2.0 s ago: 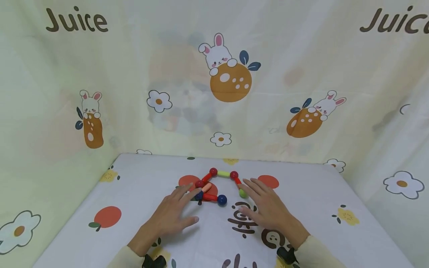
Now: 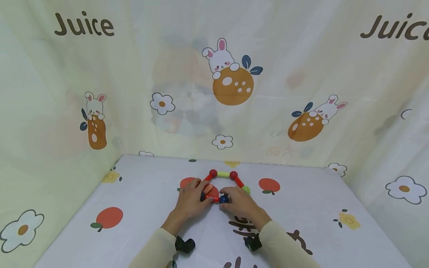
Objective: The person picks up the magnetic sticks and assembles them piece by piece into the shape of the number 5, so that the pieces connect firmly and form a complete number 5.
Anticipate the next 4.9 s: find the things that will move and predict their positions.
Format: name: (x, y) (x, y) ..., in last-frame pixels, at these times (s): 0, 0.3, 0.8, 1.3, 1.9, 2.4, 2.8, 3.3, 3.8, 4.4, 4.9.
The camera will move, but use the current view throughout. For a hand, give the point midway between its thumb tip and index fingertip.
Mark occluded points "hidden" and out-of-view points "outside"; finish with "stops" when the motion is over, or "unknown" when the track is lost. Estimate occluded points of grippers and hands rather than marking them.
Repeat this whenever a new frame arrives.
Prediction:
dark blue magnetic ball: (224, 199) (224, 198) (224, 198) (224, 197) (225, 198) (225, 198) (225, 198) (225, 198) (228, 198) (232, 201) (234, 201)
right hand: (226, 198) (226, 198) (226, 198) (226, 198) (226, 198) (227, 198) (227, 198) (226, 199) (228, 200) (232, 202) (234, 202)

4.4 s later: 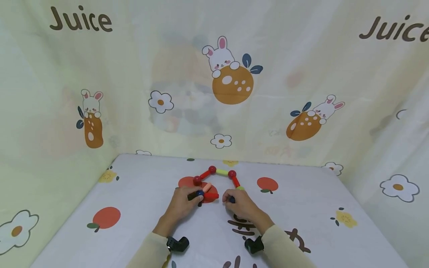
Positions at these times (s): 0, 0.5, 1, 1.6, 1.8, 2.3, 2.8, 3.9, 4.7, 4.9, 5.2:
dark blue magnetic ball: (231, 199) (233, 200) (234, 202) (231, 209) (233, 210) stops
left hand: (210, 191) (210, 192) (210, 191) (210, 191) (209, 191) (209, 190) (210, 191) (220, 194) stops
right hand: (231, 200) (233, 201) (235, 202) (233, 207) (234, 208) (235, 212) stops

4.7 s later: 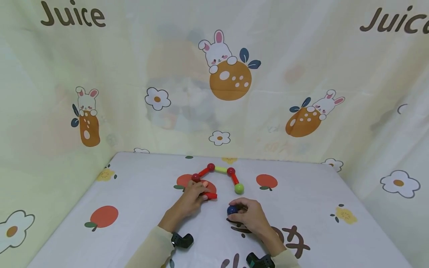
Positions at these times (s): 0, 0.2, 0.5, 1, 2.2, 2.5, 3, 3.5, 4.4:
dark blue magnetic ball: hidden hidden hidden hidden (222, 202) (231, 201) stops
red magnetic stick: (210, 195) (212, 195) (212, 196) (211, 194) (217, 205) (216, 208) (215, 212) (218, 212) (219, 212)
pink magnetic stick: (205, 184) (207, 185) (208, 187) (207, 186) (220, 193) (225, 192) stops
left hand: (217, 193) (218, 193) (218, 193) (217, 191) (224, 203) (222, 205) (221, 209) (224, 210) (225, 210)

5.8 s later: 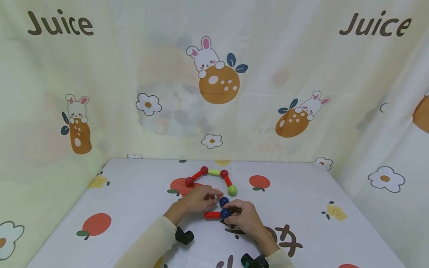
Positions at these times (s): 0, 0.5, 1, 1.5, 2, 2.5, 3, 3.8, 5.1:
dark blue magnetic ball: (224, 202) (221, 203) (218, 205) (212, 202) (207, 200) (203, 197) (200, 198) (196, 206) (199, 213)
left hand: (227, 196) (229, 195) (228, 197) (226, 200) (221, 197) (219, 197) (216, 199) (210, 204) (213, 209)

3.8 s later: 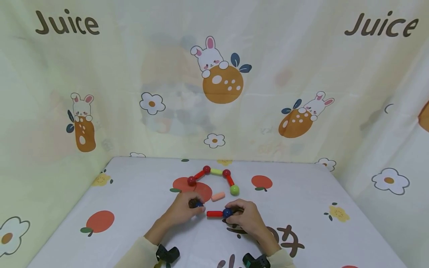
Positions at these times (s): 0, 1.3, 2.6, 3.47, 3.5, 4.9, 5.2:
dark blue magnetic ball: (198, 205) (201, 212) stops
pink magnetic stick: (218, 197) (218, 197) (218, 197) (218, 197) (219, 196) (211, 194) (208, 195)
left hand: (213, 204) (215, 209) (215, 205) (222, 196) (223, 196) (219, 194) (215, 194)

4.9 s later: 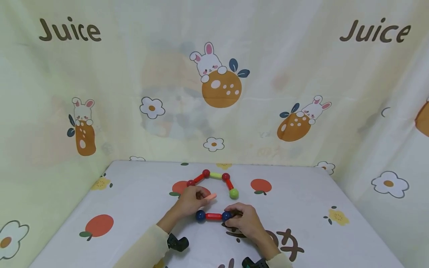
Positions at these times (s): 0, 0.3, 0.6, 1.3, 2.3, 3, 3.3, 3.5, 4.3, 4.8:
pink magnetic stick: (210, 197) (207, 198) (205, 199) (198, 207) (199, 221) stops
left hand: (218, 197) (214, 197) (211, 199) (206, 206) (208, 219) (208, 219) (209, 219) (209, 219) (202, 210) (201, 199)
right hand: (231, 213) (231, 211) (231, 209) stops

